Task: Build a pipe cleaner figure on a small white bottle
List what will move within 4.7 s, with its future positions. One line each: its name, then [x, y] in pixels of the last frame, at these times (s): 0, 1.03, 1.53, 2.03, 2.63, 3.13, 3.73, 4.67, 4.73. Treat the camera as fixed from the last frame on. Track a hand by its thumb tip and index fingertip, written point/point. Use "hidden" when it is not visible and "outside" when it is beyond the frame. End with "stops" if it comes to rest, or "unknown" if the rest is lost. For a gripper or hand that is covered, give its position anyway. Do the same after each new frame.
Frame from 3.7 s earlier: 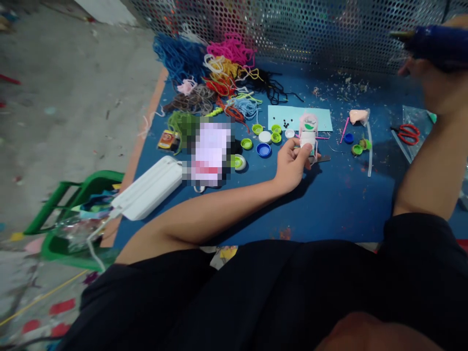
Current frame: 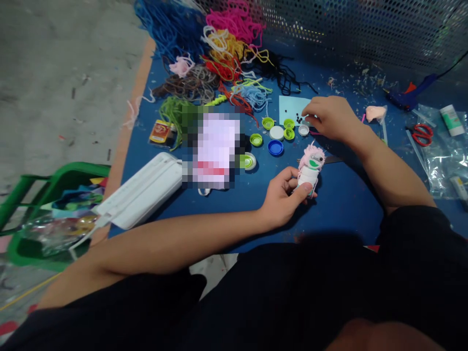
white bottle figure with pink yarn hair: [310, 170] [300, 164] [300, 164] [325, 186] [330, 206] stops
peach clay in plastic wrap: [375, 113] [375, 113] [375, 113] [375, 113] [429, 114] [379, 263] [321, 267] [316, 263] [316, 262]
left hand: [317, 184]/[302, 185] [312, 180]/[294, 175] [312, 180]/[293, 177] [323, 202]/[318, 190] [318, 205]/[317, 179] [346, 250]/[323, 214] [311, 266]/[310, 252] [308, 270]/[303, 245] [308, 267]/[302, 244]
right hand: [306, 118]/[301, 119] [303, 153]/[309, 156] [305, 156]/[310, 162] unknown

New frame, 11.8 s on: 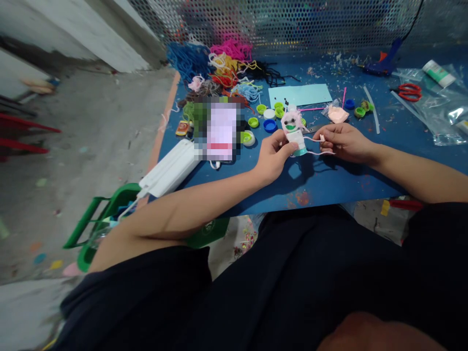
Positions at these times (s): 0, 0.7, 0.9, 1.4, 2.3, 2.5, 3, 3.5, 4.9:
white bottle figure with pink yarn hair: [294, 133] [298, 139] [298, 139] [299, 139] [300, 138] [300, 139] [300, 139] [300, 139] [300, 144]
small peach clay piece: [322, 138] [323, 139] [323, 132] [324, 133] [319, 130] [319, 128] [321, 131] [321, 130] [318, 140]
left hand: [298, 143]/[296, 145] [303, 149]/[299, 150] [304, 150]/[300, 150] [304, 150]/[299, 152] [305, 150]/[294, 155] [305, 149]/[294, 155] [306, 149]/[293, 155] [305, 149]/[294, 155] [291, 154]/[291, 152]
right hand: [316, 132]/[315, 141] [324, 131]/[324, 141] [320, 121]/[319, 136] [323, 126]/[322, 136] [314, 130]/[316, 134] [316, 125]/[315, 132] [314, 131]/[315, 131] [314, 132]/[316, 131] [316, 144]/[309, 139]

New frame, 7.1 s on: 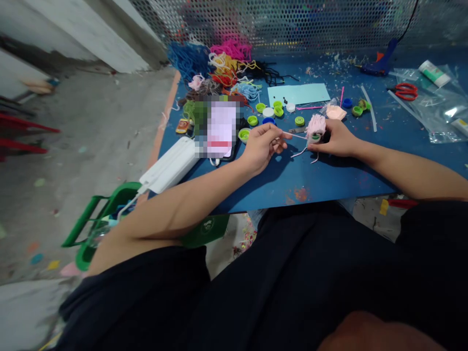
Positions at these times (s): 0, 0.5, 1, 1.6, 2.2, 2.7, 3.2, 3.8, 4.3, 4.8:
peach clay in plastic wrap: [335, 112] [335, 112] [335, 112] [335, 112] [335, 112] [335, 112] [335, 112] [335, 112] [352, 102] [313, 154]
small peach clay piece: [278, 139] [281, 137] [283, 138] [296, 149] [300, 148] [299, 148] [292, 143] [285, 138] stops
left hand: [283, 130]/[275, 138] [286, 127]/[284, 130] [288, 134]/[290, 130] [305, 153]/[294, 147] [307, 150]/[297, 148] [307, 144]/[292, 138] [301, 149]/[302, 149] [285, 147]/[292, 138] [292, 141]/[290, 131] [301, 158]/[306, 153]
right hand: [305, 149]/[310, 138] [332, 123]/[316, 110] [343, 116]/[333, 101] [309, 158]/[308, 143] [302, 152]/[300, 149] [302, 153]/[298, 152] [302, 166]/[313, 153] [325, 112]/[339, 104] [337, 122]/[346, 105] [308, 165]/[309, 153]

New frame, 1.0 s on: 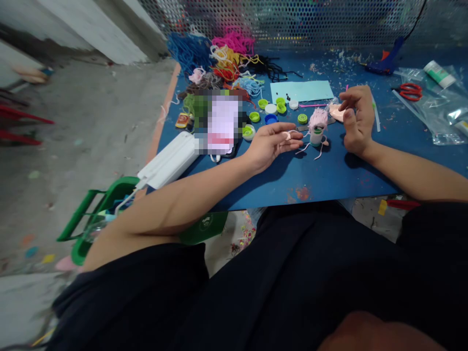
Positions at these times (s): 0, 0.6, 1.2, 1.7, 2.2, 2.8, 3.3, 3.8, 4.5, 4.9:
peach clay in plastic wrap: [338, 112] [338, 112] [338, 112] [338, 112] [338, 112] [339, 111] [358, 101] [317, 153] [315, 155] [313, 162]
small peach clay piece: [286, 136] [299, 147] [303, 146] [301, 147] [295, 141] [288, 136] stops
left hand: [291, 132]/[293, 128] [309, 152]/[297, 145] [310, 149]/[300, 147] [311, 143]/[295, 136] [304, 148]/[304, 147] [287, 145]/[294, 136] [295, 140]/[294, 129] [304, 157]/[310, 152] [308, 161]/[310, 151] [305, 164]/[309, 162]
right hand: [348, 115]/[337, 100] [311, 157]/[311, 142] [304, 150]/[302, 147] [305, 151]/[300, 151] [304, 165]/[315, 152] [328, 111]/[342, 103] [342, 121]/[350, 104] [310, 164]/[311, 152] [311, 164]/[309, 151] [311, 167]/[307, 159]

